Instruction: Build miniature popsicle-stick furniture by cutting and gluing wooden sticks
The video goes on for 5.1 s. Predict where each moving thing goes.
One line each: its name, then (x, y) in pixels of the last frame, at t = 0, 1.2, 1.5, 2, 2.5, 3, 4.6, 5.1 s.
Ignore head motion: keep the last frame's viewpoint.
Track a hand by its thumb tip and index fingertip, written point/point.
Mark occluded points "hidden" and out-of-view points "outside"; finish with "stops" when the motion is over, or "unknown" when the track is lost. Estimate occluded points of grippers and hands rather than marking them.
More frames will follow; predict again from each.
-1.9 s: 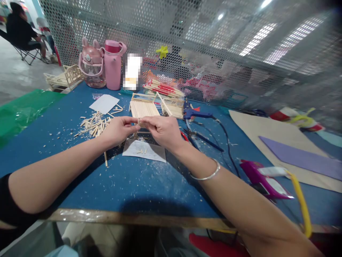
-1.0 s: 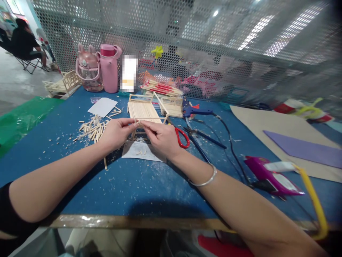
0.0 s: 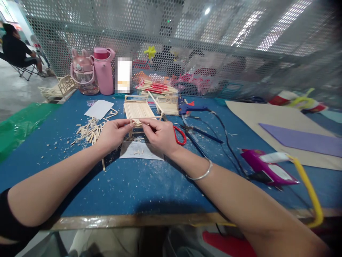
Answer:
blue hot glue gun: (187, 108) (198, 95) (235, 82) (153, 108) (157, 109) (159, 105) (165, 123) (166, 122)
left hand: (135, 124)/(138, 124) (136, 125)/(139, 123) (135, 124)/(139, 123) (137, 125)/(141, 124) (134, 126)/(131, 119) (130, 125)/(130, 131) (134, 133)/(131, 137) (134, 133)/(131, 137)
right hand: (145, 124)/(137, 121) (199, 103)/(207, 92) (214, 85)/(212, 86) (139, 123)/(148, 115) (138, 121)/(146, 115) (142, 115)/(147, 110) (161, 132)/(165, 137) (160, 133)/(163, 137)

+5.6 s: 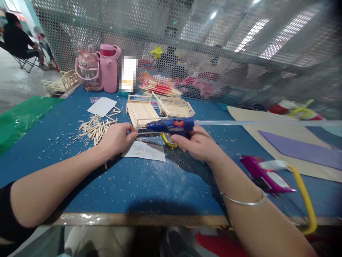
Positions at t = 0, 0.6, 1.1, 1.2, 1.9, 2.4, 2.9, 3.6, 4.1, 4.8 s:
blue hot glue gun: (173, 126) (182, 126) (174, 127) (174, 128) (174, 127) (186, 132) (185, 100) (180, 107) stops
left hand: (137, 133)/(133, 137) (136, 134)/(132, 139) (136, 134)/(133, 138) (136, 134)/(133, 138) (136, 134)/(133, 139) (134, 132)/(131, 137) (130, 127)/(127, 122) (151, 125)/(139, 141) (136, 124)/(136, 128) (137, 129)/(136, 128)
right hand: (168, 136)/(169, 139) (181, 135)/(176, 132) (172, 137)/(168, 131) (172, 137)/(167, 130) (172, 136)/(167, 133) (180, 138)/(181, 133) (188, 105)/(192, 97) (141, 138)/(139, 136) (148, 122)/(149, 124) (144, 122)/(141, 124)

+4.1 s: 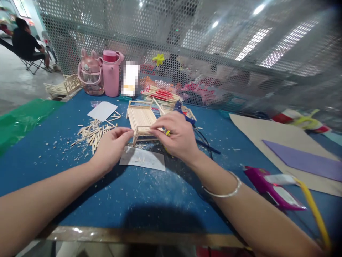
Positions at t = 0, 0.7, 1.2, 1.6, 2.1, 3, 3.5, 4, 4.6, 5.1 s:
left hand: (136, 131)/(135, 135) (136, 135)/(136, 134) (137, 135)/(135, 134) (136, 135)/(135, 134) (136, 135)/(135, 135) (139, 132)/(136, 135) (129, 126)/(131, 129) (139, 134)/(148, 156) (135, 128)/(147, 135) (127, 100)/(127, 110)
right hand: (148, 130)/(148, 132) (144, 129)/(141, 130) (143, 128)/(140, 129) (143, 129)/(140, 131) (143, 129)/(141, 130) (150, 133)/(145, 122) (151, 130)/(150, 126) (137, 164)/(142, 161) (153, 152)/(150, 154) (168, 120)/(163, 122)

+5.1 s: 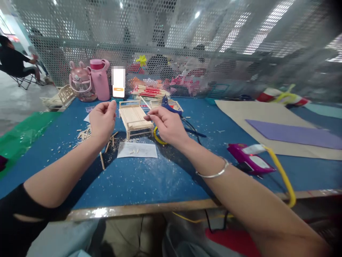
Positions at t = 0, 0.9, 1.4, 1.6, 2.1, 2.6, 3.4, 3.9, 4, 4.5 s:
left hand: (115, 103)/(116, 111) (130, 128)/(129, 129) (131, 128)/(128, 125) (130, 130)/(128, 123) (109, 110)/(111, 116) (130, 127)/(128, 112) (132, 125)/(128, 112) stops
right hand: (150, 114)/(147, 117) (140, 125)/(137, 127) (137, 127)/(134, 128) (141, 125)/(137, 126) (142, 124)/(140, 126) (138, 125)/(134, 125) (136, 124)/(132, 123) (144, 125)/(138, 124) (144, 126)/(137, 124) (141, 127)/(136, 124)

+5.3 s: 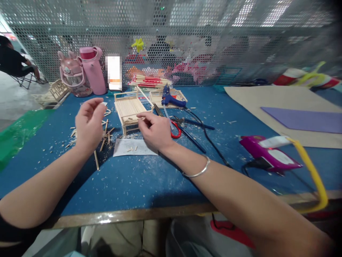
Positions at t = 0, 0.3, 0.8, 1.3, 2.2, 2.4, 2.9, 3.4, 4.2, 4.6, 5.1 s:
left hand: (105, 105)/(105, 103) (103, 102)/(103, 115) (102, 108)/(95, 97) (121, 120)/(116, 97) (130, 121)/(124, 102) (130, 121)/(124, 102) (129, 121)/(123, 103) (123, 122)/(121, 105) (108, 118)/(112, 115) (115, 130)/(120, 131) (128, 153)/(132, 160)
right hand: (141, 120)/(135, 117) (144, 118)/(140, 118) (143, 118)/(138, 119) (138, 120)/(132, 117) (137, 120)/(130, 117) (139, 119)/(132, 115) (134, 119)/(128, 117) (136, 119)/(130, 117) (146, 132)/(137, 131) (149, 140)/(144, 143) (138, 137)/(137, 139)

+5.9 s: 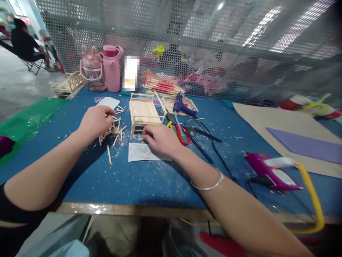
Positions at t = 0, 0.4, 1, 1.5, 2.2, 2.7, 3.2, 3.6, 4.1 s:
left hand: (109, 118)/(114, 117) (108, 115)/(113, 115) (97, 125)/(98, 124) (95, 125)/(93, 125) (109, 119)/(110, 119) (105, 113)/(108, 113) (93, 111)/(96, 111) (100, 112)/(103, 110) (108, 114)/(112, 115)
right hand: (147, 136)/(143, 137) (142, 138)/(139, 141) (173, 142)/(171, 143) (181, 135)/(186, 139) (167, 127)/(167, 121) (161, 128)/(162, 130) (161, 128)/(164, 132) stops

